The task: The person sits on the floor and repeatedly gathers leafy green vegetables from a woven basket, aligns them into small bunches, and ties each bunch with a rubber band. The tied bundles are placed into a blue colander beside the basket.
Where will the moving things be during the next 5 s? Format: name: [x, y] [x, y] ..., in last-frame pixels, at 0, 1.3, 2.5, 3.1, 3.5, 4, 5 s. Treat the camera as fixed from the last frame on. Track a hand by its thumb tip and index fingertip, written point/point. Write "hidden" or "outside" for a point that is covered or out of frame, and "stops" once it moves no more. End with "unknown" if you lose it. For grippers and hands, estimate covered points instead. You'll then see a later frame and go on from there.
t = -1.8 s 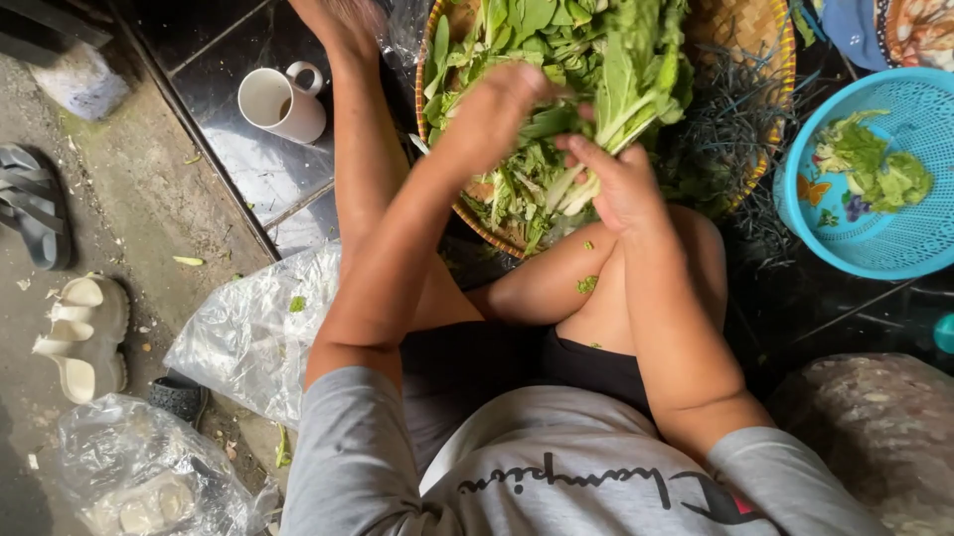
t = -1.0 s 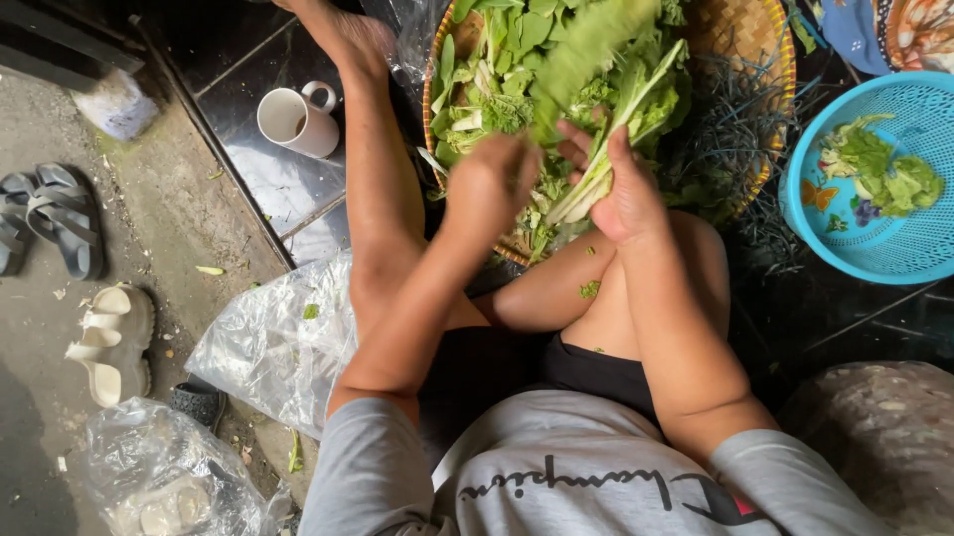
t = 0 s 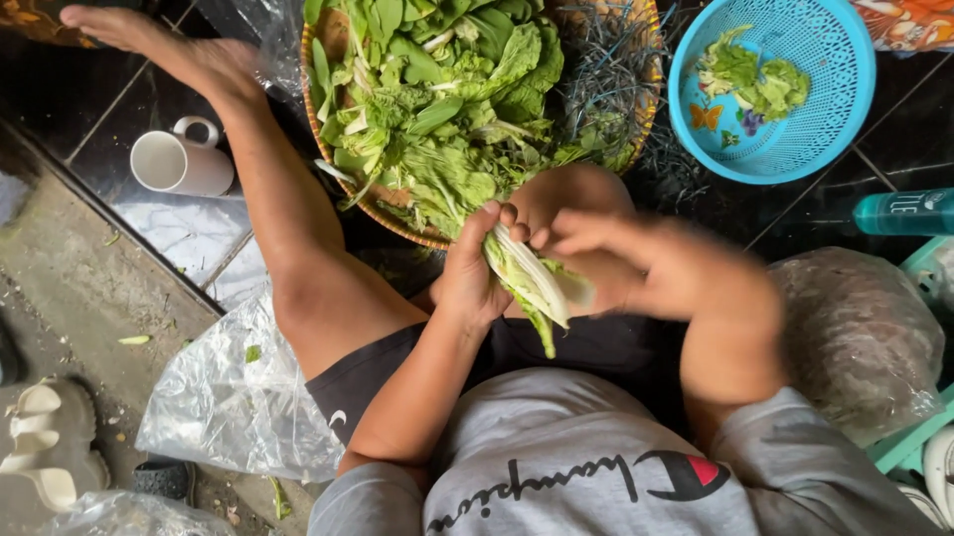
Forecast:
bunch of crinkly greens with white stalks: [489, 231] [489, 266] [578, 246] [564, 229] [573, 222] [583, 244] [592, 248]
left hand: [494, 205]/[507, 219] [503, 250]/[537, 242] [562, 311]/[529, 242] [534, 293]/[526, 287] [546, 324]/[535, 323] [598, 288]/[609, 267] [609, 276]/[611, 273]
right hand: [581, 307]/[558, 242] outside [631, 255]/[621, 246] [558, 292]/[580, 247] [584, 273]/[596, 237] [637, 268]/[615, 262] [617, 258]/[619, 251]

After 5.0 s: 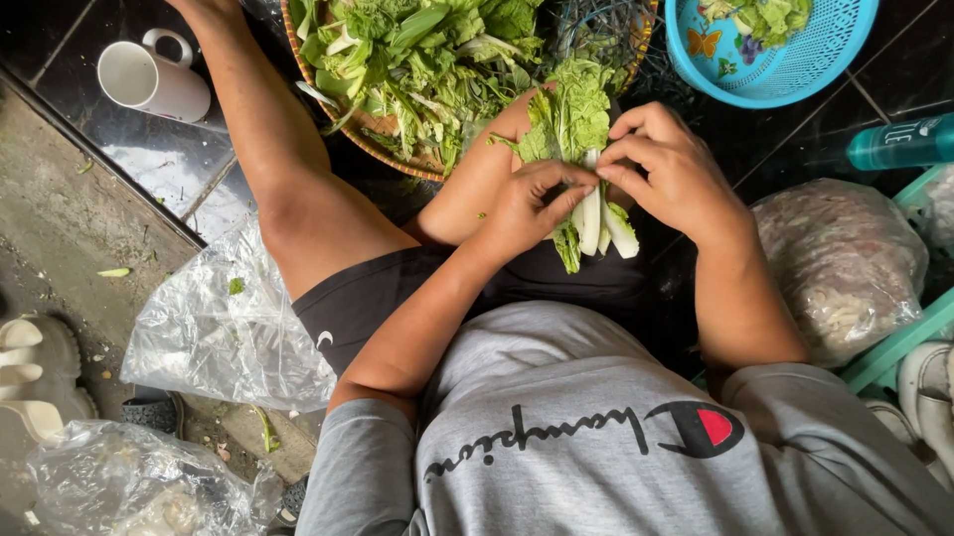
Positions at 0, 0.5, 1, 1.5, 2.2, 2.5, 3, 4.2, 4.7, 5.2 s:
thin dark tie band: [598, 173] [597, 166] [595, 169] [603, 154] [603, 166] [598, 164] [606, 152] [601, 166] [597, 171] [595, 178]
left hand: [595, 184]/[597, 180] [595, 176]/[583, 189] [591, 187]/[596, 180] [550, 182]/[558, 176] [584, 177]/[570, 155] [599, 179]/[599, 168] [590, 161]/[593, 153] [596, 173]/[579, 91] [589, 170]/[600, 132] [599, 178]/[596, 173]
right hand: [604, 169]/[606, 160] [608, 162]/[593, 147] [602, 173]/[599, 167] [653, 139]/[643, 135] [632, 155]/[637, 160] [604, 160]/[599, 133] [622, 137]/[624, 84] [596, 165]/[600, 162] [603, 170]/[601, 168] [593, 183]/[594, 179]

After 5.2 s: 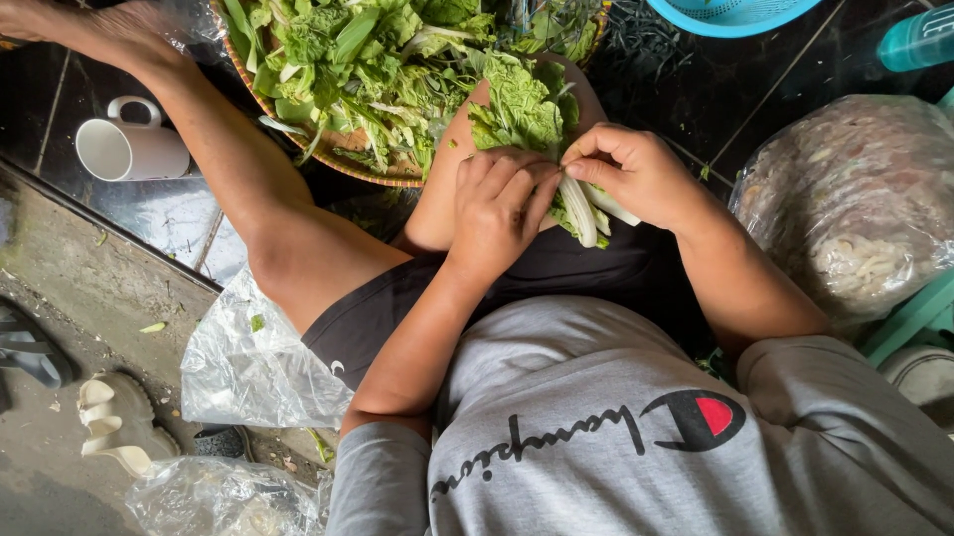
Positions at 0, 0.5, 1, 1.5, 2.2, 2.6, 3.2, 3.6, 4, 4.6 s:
bunch of crinkly greens with white stalks: [549, 146] [543, 134] outside outside outside stops
left hand: [559, 173]/[554, 169] [529, 195]/[506, 155] [460, 161]/[423, 115] [315, 137]/[280, 105] [308, 92]/[313, 38] [346, 90]/[327, 32] [351, 107]/[334, 44] [336, 168]/[312, 151] [306, 116]/[294, 104] [265, 141]/[296, 136]
right hand: [565, 168]/[566, 164] [566, 208]/[578, 126] outside outside [492, 67]/[484, 3] unknown

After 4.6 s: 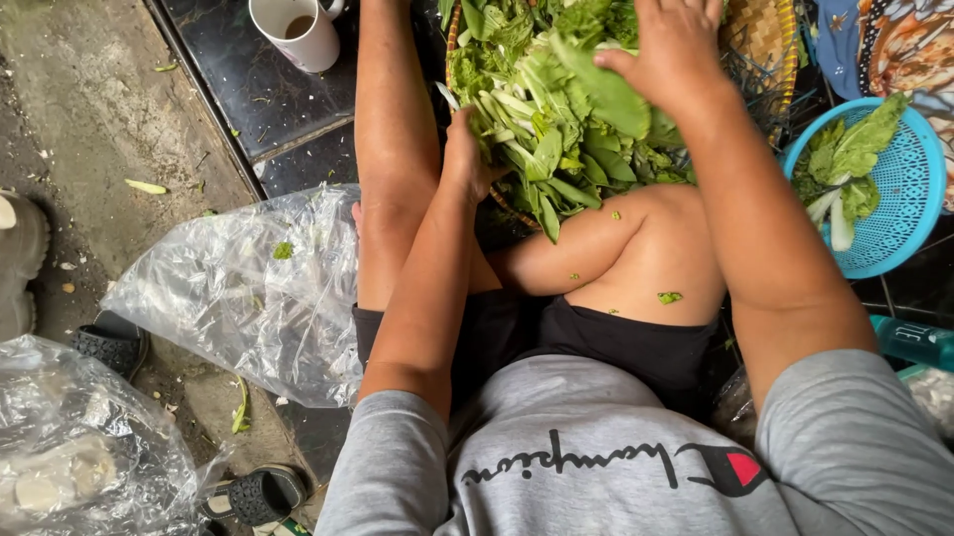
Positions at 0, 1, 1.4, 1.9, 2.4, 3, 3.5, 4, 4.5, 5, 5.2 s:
bunch of smooth bok choy leaves: hidden [524, 128] [519, 141] [584, 122] [677, 265] [669, 272] [677, 274] [645, 265] stops
left hand: [465, 106]/[465, 115] [476, 102]/[459, 152] [512, 128]/[484, 144] [568, 173]/[538, 87] [681, 296]/[737, 285] [647, 354]/[643, 336] [602, 145]/[570, 127] [599, 295]/[612, 324] [625, 288]/[624, 314] [632, 310]/[621, 315] [659, 326]/[651, 308]
right hand: [587, 62]/outside outside [658, 75]/[689, 41] [764, 192]/[780, 163] [776, 272]/[781, 253] [714, 308]/[716, 285] [704, 297]/[703, 267] [677, 309]/[683, 291] [715, 309]/[712, 284] [704, 327]/[699, 295] [732, 237]/[748, 233]

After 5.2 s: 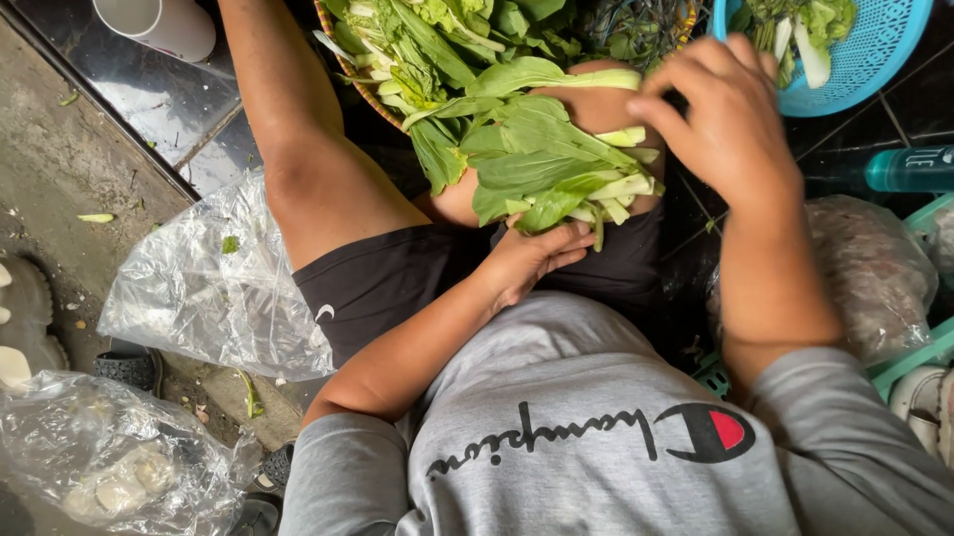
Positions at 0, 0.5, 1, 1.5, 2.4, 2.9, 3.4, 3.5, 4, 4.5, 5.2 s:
bunch of smooth bok choy leaves: [555, 167] [558, 164] [565, 159] [571, 122] [438, 108] [357, 109] [328, 122] [327, 121] [378, 120] [440, 120] [527, 132]
left hand: [583, 228]/[585, 212] [569, 206]/[578, 212] [590, 213]/[555, 208] [584, 189]/[581, 168] [453, 78]/[451, 93] [342, 79]/[350, 89] [309, 93]/[314, 96] [305, 96]/[313, 98] [371, 91]/[384, 98] [450, 106]/[474, 94] [523, 157]/[549, 131]
right hand: [629, 109]/[650, 99] [642, 128]/[620, 112] [642, 145]/[634, 115] [596, 184]/[626, 141] [535, 146]/[540, 116] [479, 245]/[485, 255] [478, 256]/[473, 245] [464, 234]/[465, 221] [465, 171]/[486, 129] [575, 199]/[566, 189] [590, 146]/[584, 87]

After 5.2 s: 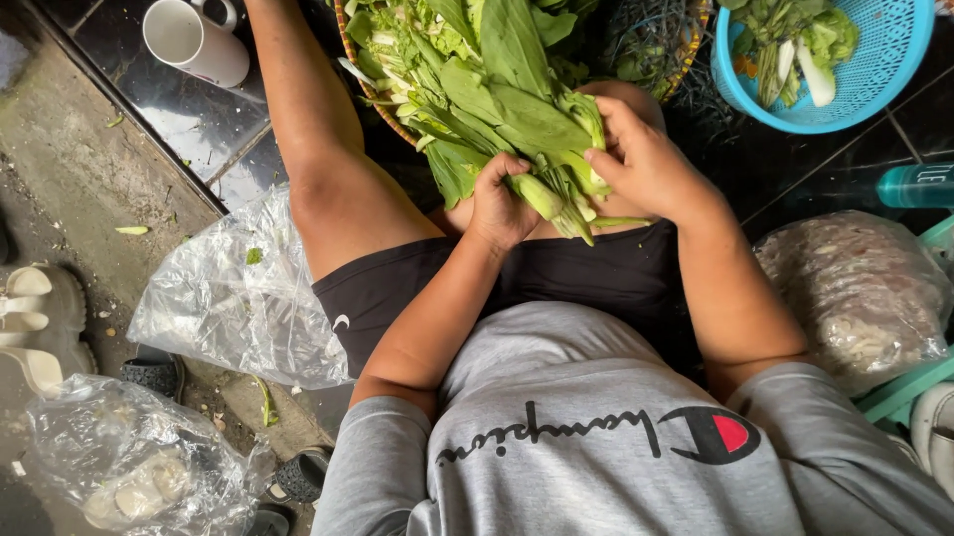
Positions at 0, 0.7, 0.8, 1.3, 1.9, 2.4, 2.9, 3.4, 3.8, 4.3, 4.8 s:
left hand: [526, 166]/[550, 141] [573, 128]/[581, 116] [579, 117]/[584, 117] [566, 123]/[579, 117] [556, 121]/[563, 119] [534, 116]/[566, 110] [558, 146]/[559, 121] [554, 160]/[560, 151] [556, 165]/[563, 153] [547, 157]/[566, 134] [545, 135]/[564, 128]
right hand: [588, 153]/[582, 98] [590, 173]/[583, 107] [582, 186]/[597, 101] [610, 222]/[619, 222] [629, 259]/[637, 254] [800, 233]/[809, 203] [588, 156]/[589, 144] [589, 130]/[592, 118] [573, 134]/[579, 116] [634, 68]/[637, 71] [588, 135]/[606, 140]

